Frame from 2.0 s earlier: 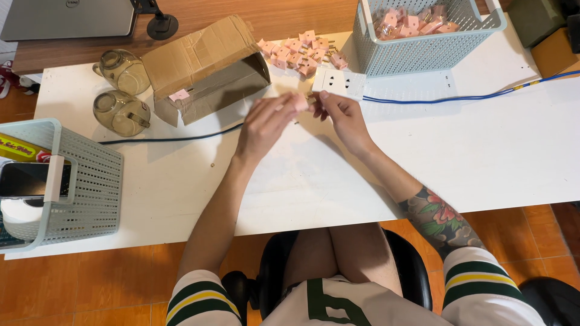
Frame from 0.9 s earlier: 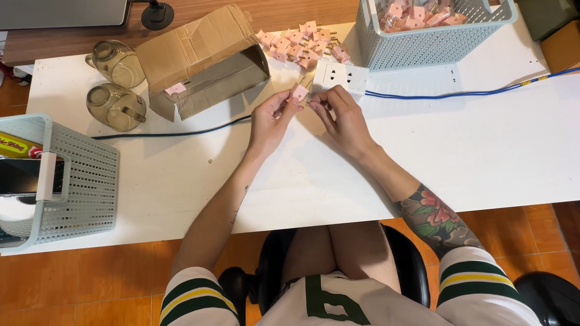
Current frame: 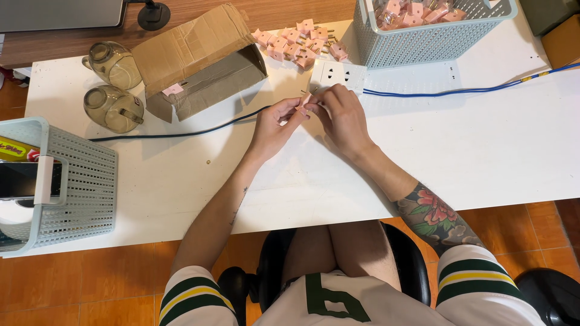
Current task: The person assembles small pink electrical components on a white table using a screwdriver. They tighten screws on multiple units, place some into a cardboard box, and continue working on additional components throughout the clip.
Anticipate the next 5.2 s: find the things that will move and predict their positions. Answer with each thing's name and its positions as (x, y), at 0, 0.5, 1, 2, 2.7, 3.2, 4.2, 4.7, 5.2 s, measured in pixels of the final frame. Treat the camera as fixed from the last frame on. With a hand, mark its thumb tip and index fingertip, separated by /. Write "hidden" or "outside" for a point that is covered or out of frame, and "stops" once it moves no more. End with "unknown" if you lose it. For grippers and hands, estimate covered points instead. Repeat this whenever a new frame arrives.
pink two-pin plug: (304, 101) (277, 78) (270, 76) (287, 82) (290, 85) (293, 87) stops
clear-handled screwdriver: hidden (320, 98) (325, 100) (320, 106) (316, 104) (319, 106) (318, 107) (317, 107) (315, 111)
left hand: (306, 112)/(308, 102) (275, 88)/(275, 78) (268, 86)/(268, 77) (285, 94)/(282, 85) (293, 99)/(287, 88) (293, 101)/(289, 93) (293, 101)/(288, 95) (291, 100)/(286, 95) (288, 100)/(286, 95)
right hand: (307, 105)/(314, 101) (327, 112)/(333, 104) (325, 104)/(327, 100) (320, 108)/(321, 102) (316, 107)/(317, 105) (312, 112)/(317, 101) (307, 113)/(313, 104) (311, 110)/(311, 109) (313, 112)/(308, 117)

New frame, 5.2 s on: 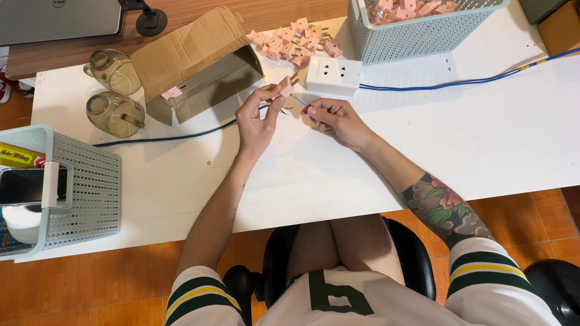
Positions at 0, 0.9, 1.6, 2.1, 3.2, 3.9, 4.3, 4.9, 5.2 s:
pink two-pin plug: (285, 87) (282, 97) (181, 95) (177, 95) (178, 90) stops
black cable with stripped ends: (192, 136) (192, 136) (192, 136) (192, 136) (196, 127) stops
left hand: (283, 98)/(281, 92) (277, 104)/(276, 91) (212, 124)/(197, 111) (212, 128)/(201, 115) (287, 103)/(284, 111) (300, 112)/(300, 112) stops
right hand: (309, 108)/(304, 113) (285, 98)/(282, 89) (184, 98)/(184, 93) (176, 101)/(182, 82) (305, 109)/(303, 98) (304, 112)/(306, 108) (305, 114)/(304, 115) (306, 112)/(305, 106) (307, 113)/(306, 110)

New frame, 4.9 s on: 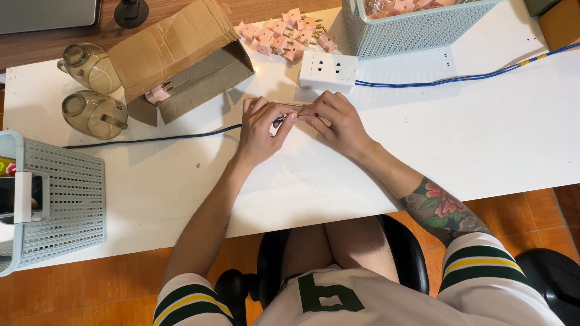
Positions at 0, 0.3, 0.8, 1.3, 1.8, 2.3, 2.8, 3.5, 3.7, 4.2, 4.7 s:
left hand: (295, 116)/(294, 117) (296, 116)/(294, 116) (292, 113)/(291, 120) (284, 106)/(286, 116) (285, 106)/(287, 114) (285, 106)/(288, 113) (283, 104)/(285, 110) (285, 107)/(285, 112) (286, 108)/(286, 113) (287, 109)/(284, 114) (274, 111)/(270, 105)
right hand: (301, 116)/(300, 110) (301, 118)/(301, 114) (304, 117)/(304, 112) (297, 116)/(300, 109) (297, 112)/(296, 110) (298, 112)/(299, 110) (301, 112)/(302, 104) (299, 115)/(298, 114) (300, 117)/(299, 114) (299, 115)/(299, 113) (308, 104)/(311, 95)

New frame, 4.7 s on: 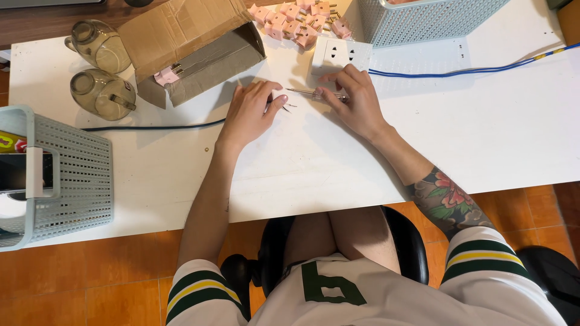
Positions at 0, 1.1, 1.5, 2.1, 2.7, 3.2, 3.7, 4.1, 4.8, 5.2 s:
pink two-pin plug: hidden (294, 77) (289, 77) (291, 87) (311, 101) (297, 98) (310, 118) stops
clear-handled screwdriver: (319, 94) (319, 94) (326, 94) (347, 65) (348, 83) (337, 104) (362, 60) (355, 71) (346, 77) (342, 76)
left hand: (285, 96)/(280, 90) (294, 91)/(288, 68) (289, 85)/(291, 64) (300, 95)/(287, 79) (301, 92)/(318, 95) (299, 95)/(287, 79) (322, 125)/(315, 96) (322, 131)/(324, 111) (315, 129)/(315, 108) (316, 127)/(314, 111)
right hand: (319, 90)/(322, 82) (303, 79)/(303, 85) (327, 98)/(329, 89) (349, 66)/(353, 60) (328, 90)/(320, 82) (308, 113)/(306, 109) (351, 74)/(339, 65) (348, 80)/(344, 61) (345, 82)/(346, 58) (344, 83)/(346, 54)

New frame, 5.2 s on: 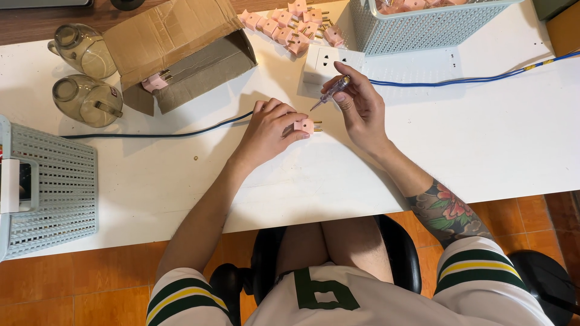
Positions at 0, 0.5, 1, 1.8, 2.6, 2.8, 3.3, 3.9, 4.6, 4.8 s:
clear-handled screwdriver: (331, 91) (327, 95) (321, 101) (316, 107) (314, 110) (312, 111) (311, 115) stops
right hand: (335, 93)/(337, 65) (331, 94)/(332, 67) (323, 101)/(324, 81) (312, 113)/(317, 90) (314, 111)/(310, 94) (314, 110)/(304, 96) (310, 112)/(299, 105) (308, 116)/(302, 101) (315, 114)/(305, 102) (309, 119)/(303, 102)

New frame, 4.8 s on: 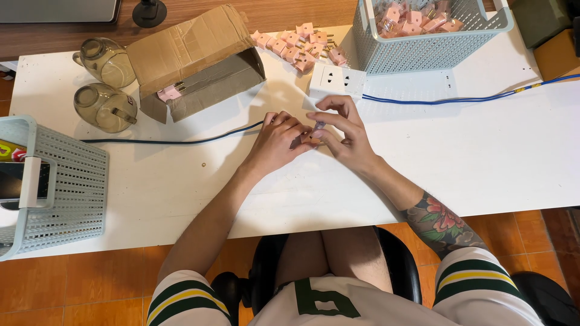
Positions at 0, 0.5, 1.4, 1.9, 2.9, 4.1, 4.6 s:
pink two-pin plug: (312, 139) (312, 140) (311, 140) (312, 140) (310, 131) (288, 99) (291, 103)
clear-handled screwdriver: (318, 126) (318, 126) (317, 128) (318, 126) (345, 105) (322, 128) (318, 122)
left hand: (313, 146)/(309, 131) (315, 147)/(310, 132) (315, 147)/(308, 133) (312, 147)/(308, 134) (313, 136)/(308, 127) (286, 105)/(286, 89) (292, 110)/(286, 88)
right hand: (315, 129)/(310, 113) (319, 123)/(308, 110) (316, 127)/(304, 112) (318, 129)/(312, 115) (354, 104)/(359, 79) (306, 133)/(305, 125) (301, 127)/(301, 121)

